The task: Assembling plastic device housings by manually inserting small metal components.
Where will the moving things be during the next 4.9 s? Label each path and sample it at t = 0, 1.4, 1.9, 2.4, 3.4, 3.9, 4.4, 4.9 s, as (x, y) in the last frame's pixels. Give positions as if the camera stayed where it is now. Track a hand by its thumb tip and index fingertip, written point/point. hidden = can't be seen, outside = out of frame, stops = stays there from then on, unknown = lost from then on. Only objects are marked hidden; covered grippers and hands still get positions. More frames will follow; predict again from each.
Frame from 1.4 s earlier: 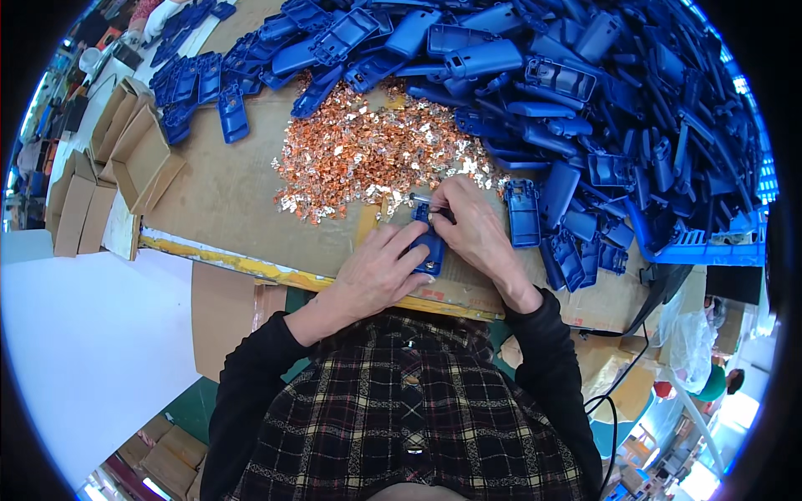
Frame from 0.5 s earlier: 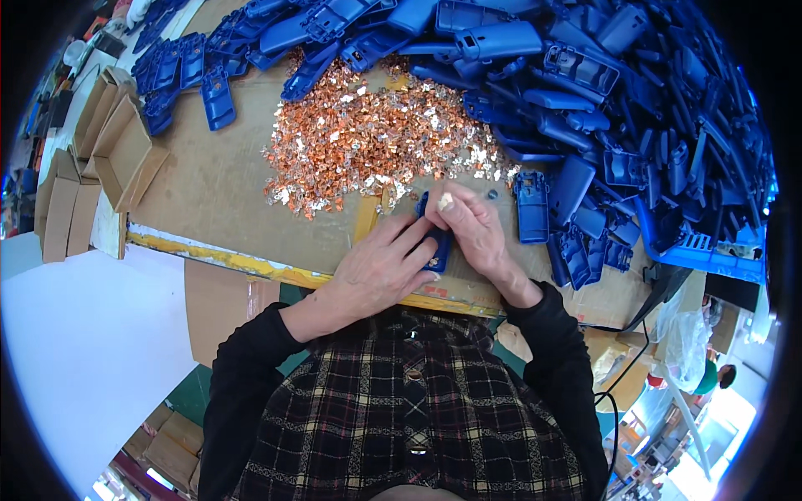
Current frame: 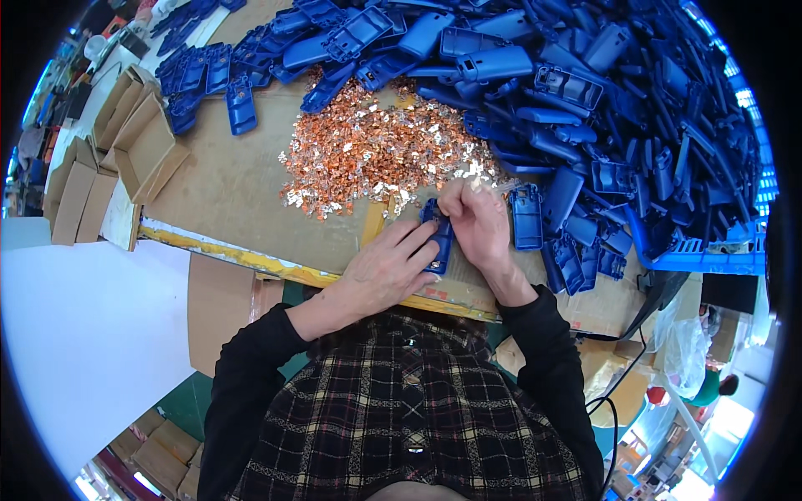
slim metal insertion tool: (501, 188) (450, 172) (434, 176) (441, 177) (452, 199) (455, 206) (442, 199) (450, 169)
blue plastic housing: (436, 238) (376, 175) (317, 119) hidden hidden hidden hidden hidden
bunch of blue plastic housings: (207, 78) (207, 78) (207, 78) (198, 73) (208, 27) (199, 28) stops
left hand: (429, 281)/(436, 247) (372, 233)/(391, 175) (314, 162)/(324, 113) (234, 75)/(223, 63) (236, 35)/(221, 27) (255, 15)/(256, 8) (270, 43)/(274, 17) (419, 240)/(430, 209)
right hand: (471, 183)/(462, 211) (455, 180)/(462, 181) (453, 184)/(456, 179) (458, 188)/(459, 184) (462, 202)/(461, 196) (464, 206)/(463, 198) (461, 203)/(458, 195) (467, 187)/(467, 181)

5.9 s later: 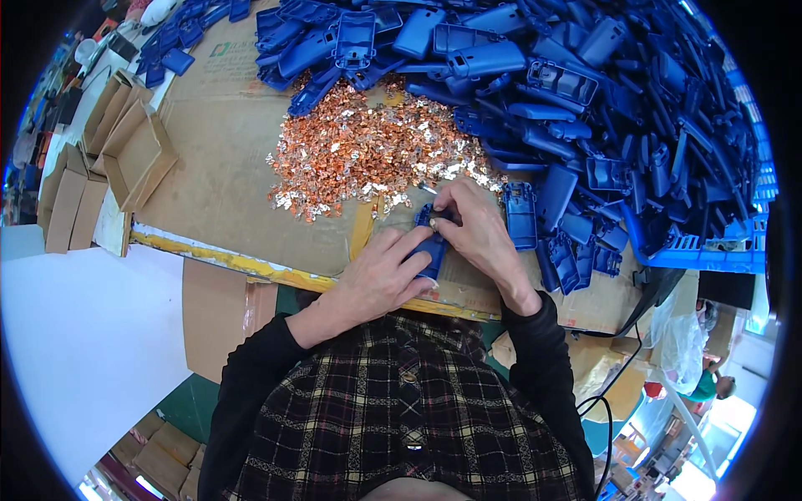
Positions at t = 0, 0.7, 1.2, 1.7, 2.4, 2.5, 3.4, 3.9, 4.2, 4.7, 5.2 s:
slim metal insertion tool: (430, 190) (488, 201) (501, 197) (466, 226) (399, 190) (396, 199) (430, 190) (445, 188) (450, 192) (447, 178) (428, 190)
blue plastic housing: (520, 215) (520, 215) (520, 215) (520, 215) (520, 215) (520, 215) (392, 215) (423, 248) (426, 223) (426, 238) (429, 240)
left hand: (427, 286)/(424, 260) (426, 289)/(426, 261) (427, 294)/(427, 258) (426, 289)/(426, 252) (311, 110)/(312, 89) (409, 147)/(420, 132) (358, 229)/(377, 216) (406, 281)/(419, 255) (419, 268)/(426, 232) (416, 279)/(424, 251) (419, 281)/(425, 251)
right hand: (440, 216)/(444, 206) (453, 201)/(447, 230) (467, 190)/(457, 222) (432, 213)/(433, 239) (424, 198)/(426, 190) (419, 202)/(419, 193) (450, 205)/(451, 197) (460, 202)/(460, 195) (466, 205)/(467, 200) (457, 203)/(459, 198) (439, 215)/(440, 202)

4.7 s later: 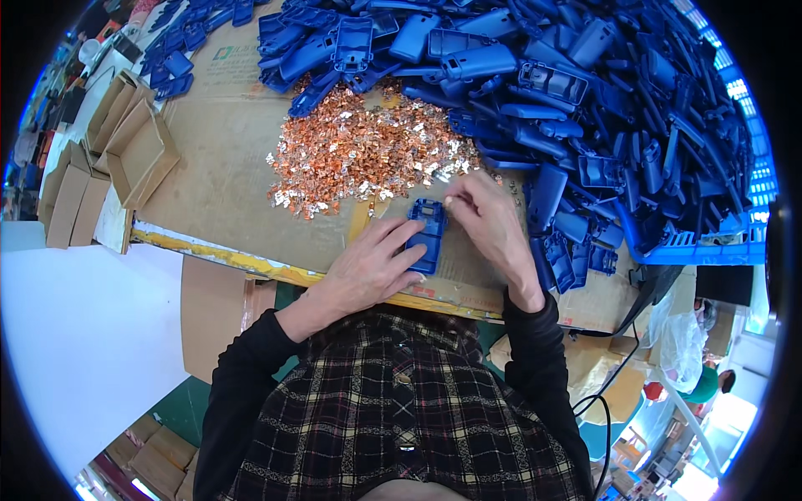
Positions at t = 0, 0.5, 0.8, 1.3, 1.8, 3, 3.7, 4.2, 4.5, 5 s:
slim metal insertion tool: (444, 178) (425, 190) (486, 176) (485, 186) (487, 190) (461, 207) (390, 193) (420, 193) (433, 191) (433, 189)
blue plastic housing: (424, 237) (426, 239) (426, 237) (427, 240) (428, 239) (429, 246) (209, 87) hidden hidden hidden
blue plastic housing: hidden hidden hidden hidden hidden hidden hidden hidden (334, 76) (432, 255)
blue plastic housing: (353, 44) (353, 44) (353, 44) (353, 44) (353, 44) (353, 44) (353, 44) (357, 34) (376, 76) (376, 76)
left hand: (413, 278)/(421, 249) (416, 280)/(422, 250) (417, 280)/(421, 251) (416, 283)/(421, 254) (420, 282)/(418, 257) (419, 284)/(423, 251) (251, 118)/(246, 96) (386, 74)/(376, 66) (353, 82)/(338, 82) (424, 289)/(422, 262)
right hand: (454, 203)/(456, 197) (436, 214)/(438, 202) (442, 195)/(439, 195) (456, 192)/(448, 219) (450, 196)/(448, 225) (429, 203)/(418, 228) (409, 192)/(411, 187) (441, 204)/(442, 202) (452, 202)/(454, 202) (444, 210)/(447, 204)

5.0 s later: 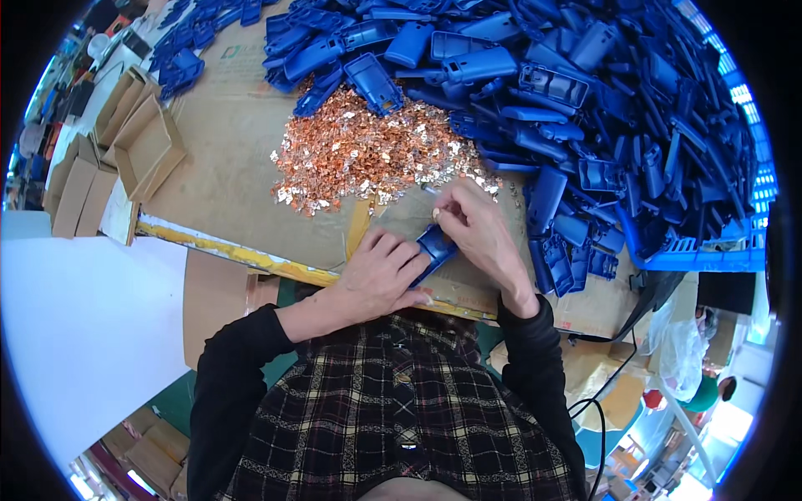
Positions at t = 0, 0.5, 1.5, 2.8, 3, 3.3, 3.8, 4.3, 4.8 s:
slim metal insertion tool: (432, 190) (415, 217) (480, 190) (457, 222) (466, 206) (485, 179) (478, 175) (486, 179) (469, 176)
blue plastic housing: (429, 254) (417, 243) (416, 241) (417, 248) (419, 246) (336, 192) (179, 106) stops
blue plastic housing: (477, 128) (477, 128) (477, 128) (477, 128) (477, 128) (477, 128) (480, 131) (430, 118) (424, 245)
left hand: (423, 289)/(421, 263) (423, 290)/(423, 254) (417, 286)/(416, 260) (418, 291)/(416, 262) (417, 288)/(416, 260) (339, 232)/(329, 206) (447, 145)/(454, 133) (408, 136)/(408, 127) (396, 239)/(412, 229)
right hand: (443, 211)/(446, 205) (433, 222)/(435, 216) (449, 195)/(446, 219) (423, 216)/(424, 242) (425, 209)/(428, 231) (485, 192)/(493, 198) (495, 193)/(496, 195) (498, 192)/(500, 195) (467, 199)/(469, 194)

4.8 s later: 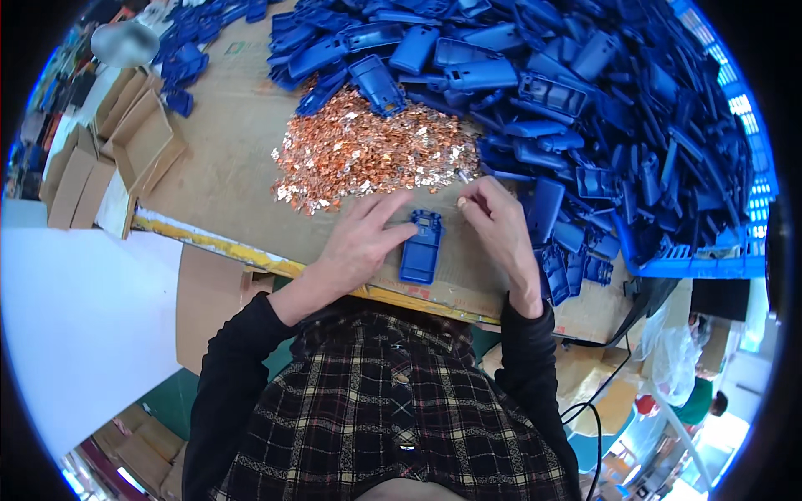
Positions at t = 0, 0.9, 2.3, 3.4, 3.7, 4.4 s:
slim metal insertion tool: (466, 179) (429, 197) (484, 206) (418, 187) (415, 190) (426, 196)
blue plastic housing: (421, 247) (421, 248) (419, 247) (234, 75) (214, 49) (214, 49)
blue plastic housing: (376, 85) (376, 85) (376, 85) (376, 85) (375, 88) (406, 236)
left hand: (393, 240)/(409, 231) (415, 290)/(414, 263) (415, 293)/(414, 265) (260, 109)/(258, 87) (347, 91)/(362, 82) (397, 253)/(395, 245)
right hand: (464, 202)/(466, 197) (433, 223)/(435, 215) (456, 198)/(454, 228) (432, 194)/(435, 188) (432, 200)/(437, 194) (440, 207)/(441, 199)

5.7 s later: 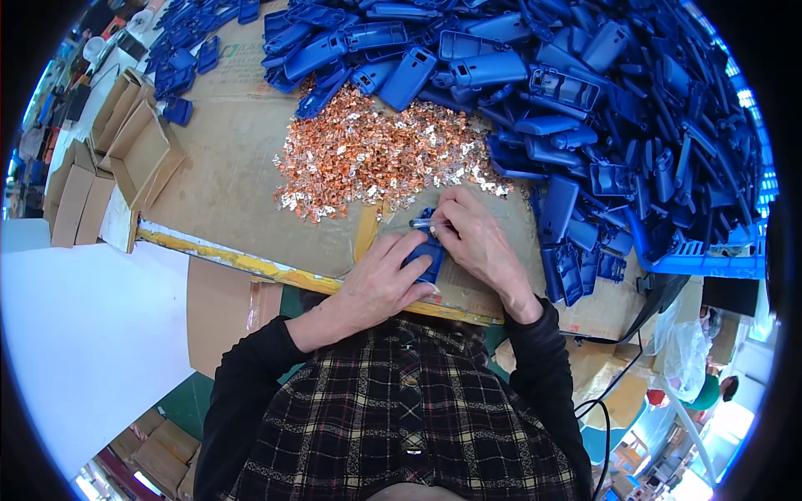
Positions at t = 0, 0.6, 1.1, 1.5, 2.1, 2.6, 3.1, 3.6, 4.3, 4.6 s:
slim metal insertion tool: (426, 223) (424, 203) (457, 200) (486, 199) (497, 189) (488, 211) (477, 181) (422, 190) (439, 195) (447, 182)
blue plastic housing: (426, 248) (429, 247) (430, 248) (428, 246) (428, 245) (429, 249) (427, 248) (190, 65) hidden hidden
blue plastic housing: (407, 78) (407, 78) (407, 78) (407, 78) (407, 78) (407, 78) (407, 78) (407, 78) (361, 58) (424, 231)
left hand: (428, 290)/(426, 261) (426, 288)/(426, 260) (424, 289)/(427, 259) (424, 289)/(426, 257) (428, 295)/(428, 256) (427, 296)/(429, 259) (424, 294)/(426, 258) (267, 97)/(258, 72) (366, 55)/(360, 28) (412, 236)/(422, 204)
right hand: (441, 223)/(444, 216) (441, 224)/(443, 214) (437, 216)/(442, 212) (451, 201)/(447, 228) (457, 194)/(455, 224) (453, 206)/(448, 235) (455, 183)/(453, 202) (444, 198)/(441, 190) (469, 206)/(458, 198) (471, 201)/(462, 192)

